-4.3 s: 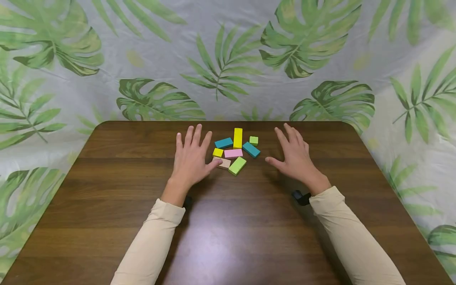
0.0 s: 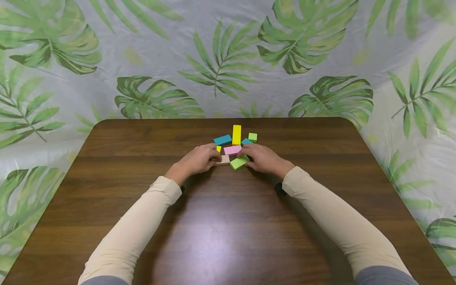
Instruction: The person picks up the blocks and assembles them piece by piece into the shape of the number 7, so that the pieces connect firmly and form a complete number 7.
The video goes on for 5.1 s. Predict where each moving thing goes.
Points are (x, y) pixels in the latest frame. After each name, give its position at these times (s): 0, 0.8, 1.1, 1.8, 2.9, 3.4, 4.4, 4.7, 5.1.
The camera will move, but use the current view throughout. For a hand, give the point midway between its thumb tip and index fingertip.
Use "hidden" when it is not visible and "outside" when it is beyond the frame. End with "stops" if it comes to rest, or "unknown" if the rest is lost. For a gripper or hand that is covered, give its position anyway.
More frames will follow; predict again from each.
natural wood rectangular block: (223, 160) (222, 163) (224, 165) (225, 168) (232, 182) (234, 187) stops
left hand: (222, 162) (221, 167) (223, 171) (225, 173) (232, 188) (234, 193) stops

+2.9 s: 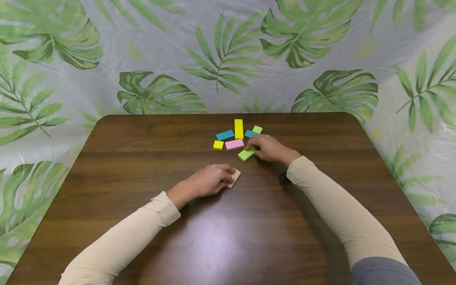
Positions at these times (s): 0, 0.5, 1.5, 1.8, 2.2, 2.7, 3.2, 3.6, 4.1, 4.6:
natural wood rectangular block: (234, 177) (236, 183) (236, 185) stops
long lime green block: (247, 154) (247, 155) (248, 157) (249, 157) (248, 159) (245, 165) (241, 168) stops
right hand: (253, 151) (254, 152) (254, 153) (254, 154) (254, 156) (250, 160) (246, 162) stops

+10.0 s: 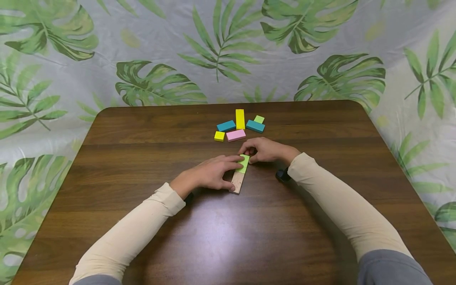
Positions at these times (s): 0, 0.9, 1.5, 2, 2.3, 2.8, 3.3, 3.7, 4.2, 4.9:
pink rectangular block: (236, 135) (236, 135) (236, 135) (236, 135) (236, 135) (236, 135) (238, 140) (240, 140) (241, 141) (252, 144)
right hand: (247, 159) (256, 152) (261, 150) (261, 145) (255, 139) (244, 136) (246, 139) (246, 138) (248, 139) (258, 142)

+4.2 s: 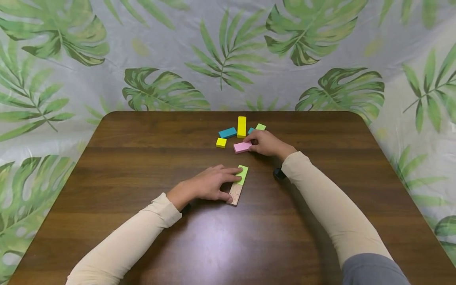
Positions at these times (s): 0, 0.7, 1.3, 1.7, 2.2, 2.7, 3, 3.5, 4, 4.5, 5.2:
pink rectangular block: (243, 147) (253, 151) (254, 150) (255, 150) (253, 152) (251, 155) (248, 158) stops
right hand: (249, 146) (259, 149) (262, 149) (262, 149) (260, 149) (256, 151) (253, 153) stops

